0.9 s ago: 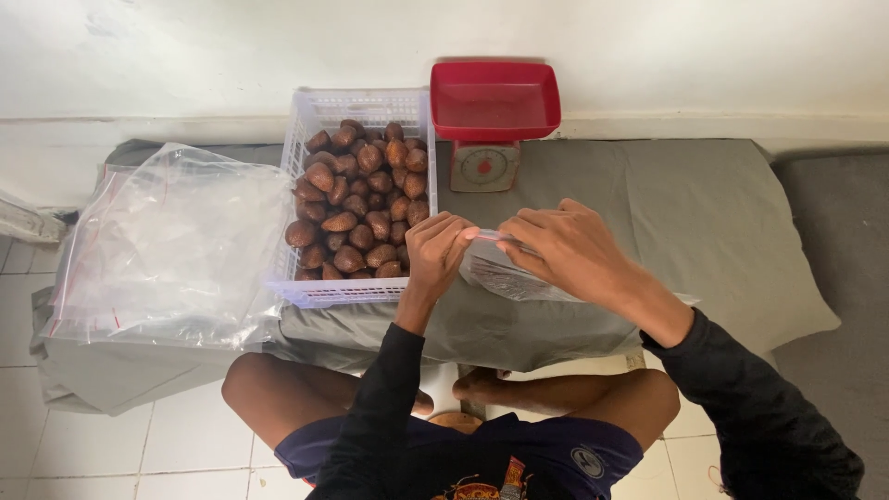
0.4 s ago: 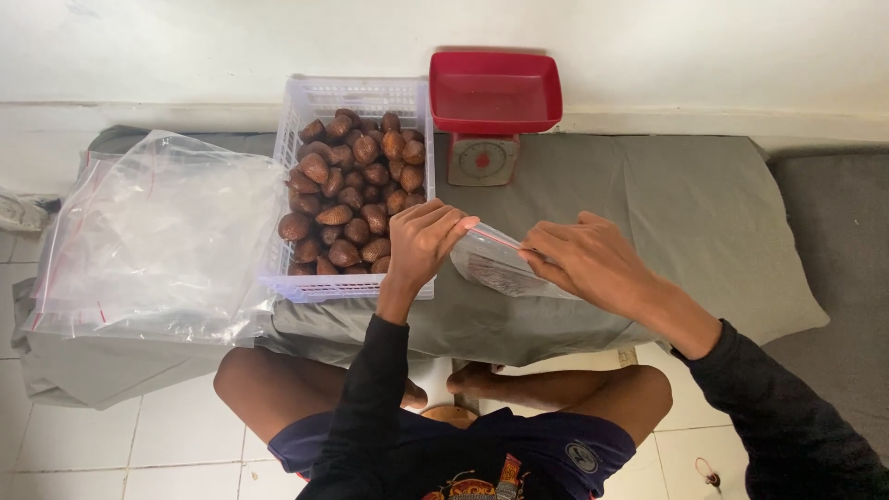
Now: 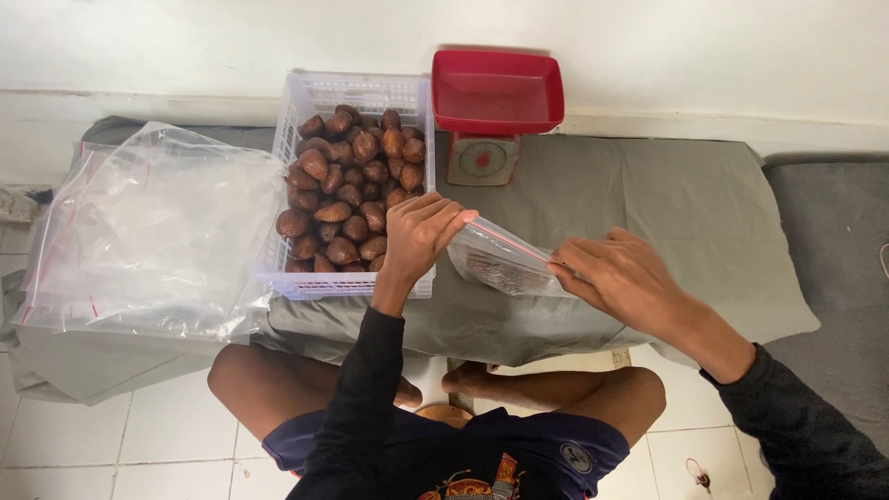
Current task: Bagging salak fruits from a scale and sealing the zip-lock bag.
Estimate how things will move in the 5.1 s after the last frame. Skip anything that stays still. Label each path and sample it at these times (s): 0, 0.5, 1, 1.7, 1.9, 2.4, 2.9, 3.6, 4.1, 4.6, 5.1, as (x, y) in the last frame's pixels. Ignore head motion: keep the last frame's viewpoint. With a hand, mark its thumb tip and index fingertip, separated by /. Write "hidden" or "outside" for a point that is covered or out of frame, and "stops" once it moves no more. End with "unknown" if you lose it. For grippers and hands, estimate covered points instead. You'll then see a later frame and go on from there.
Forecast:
clear zip-lock bag with salak fruits: (511, 264) (512, 261) (540, 265) (545, 274) (545, 276) (548, 275) (546, 274) (547, 275) (546, 274) (547, 249) (585, 249)
left hand: (476, 210)/(459, 225) (458, 202)/(441, 220) (534, 249)/(522, 203) (541, 249)/(538, 252) (538, 256)/(532, 257) (528, 256)/(517, 257) (515, 255)/(501, 253) (518, 257)/(489, 252) (516, 254)/(490, 247) (471, 215)/(454, 217) (538, 193)/(539, 189)
right hand: (557, 270)/(567, 278) (584, 282)/(597, 292) (604, 270)/(617, 278) (566, 256)/(575, 266) (572, 269)/(579, 280) (590, 281)/(600, 295) (606, 292)/(617, 307) (630, 303)/(639, 313) (641, 303)/(654, 316) (693, 255)/(681, 241) (743, 225)/(746, 217)

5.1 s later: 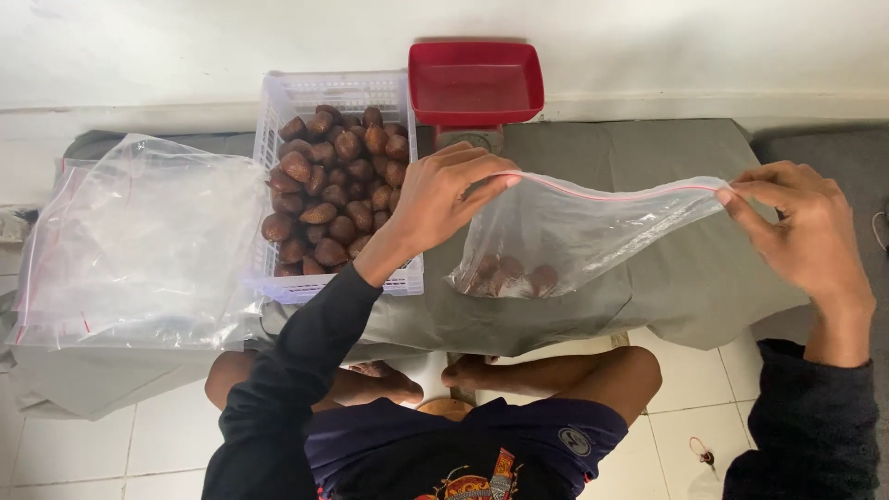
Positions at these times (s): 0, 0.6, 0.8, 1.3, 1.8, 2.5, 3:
clear zip-lock bag with salak fruits: (567, 233) (560, 245) (590, 239) (665, 200) (638, 146) (607, 101) (588, 79)
left hand: (512, 179)/(514, 175) (515, 206)/(519, 198) (484, 241)/(485, 207) (451, 319)/(456, 313) (454, 330)/(457, 326) (450, 319)/(455, 321) (450, 322)/(454, 330)
right hand: (724, 199)/(727, 191) (625, 233)/(608, 225) (658, 212)/(632, 189) (737, 157)/(722, 162) (720, 84)/(703, 99) (664, 26)/(656, 48) (630, 7)/outside

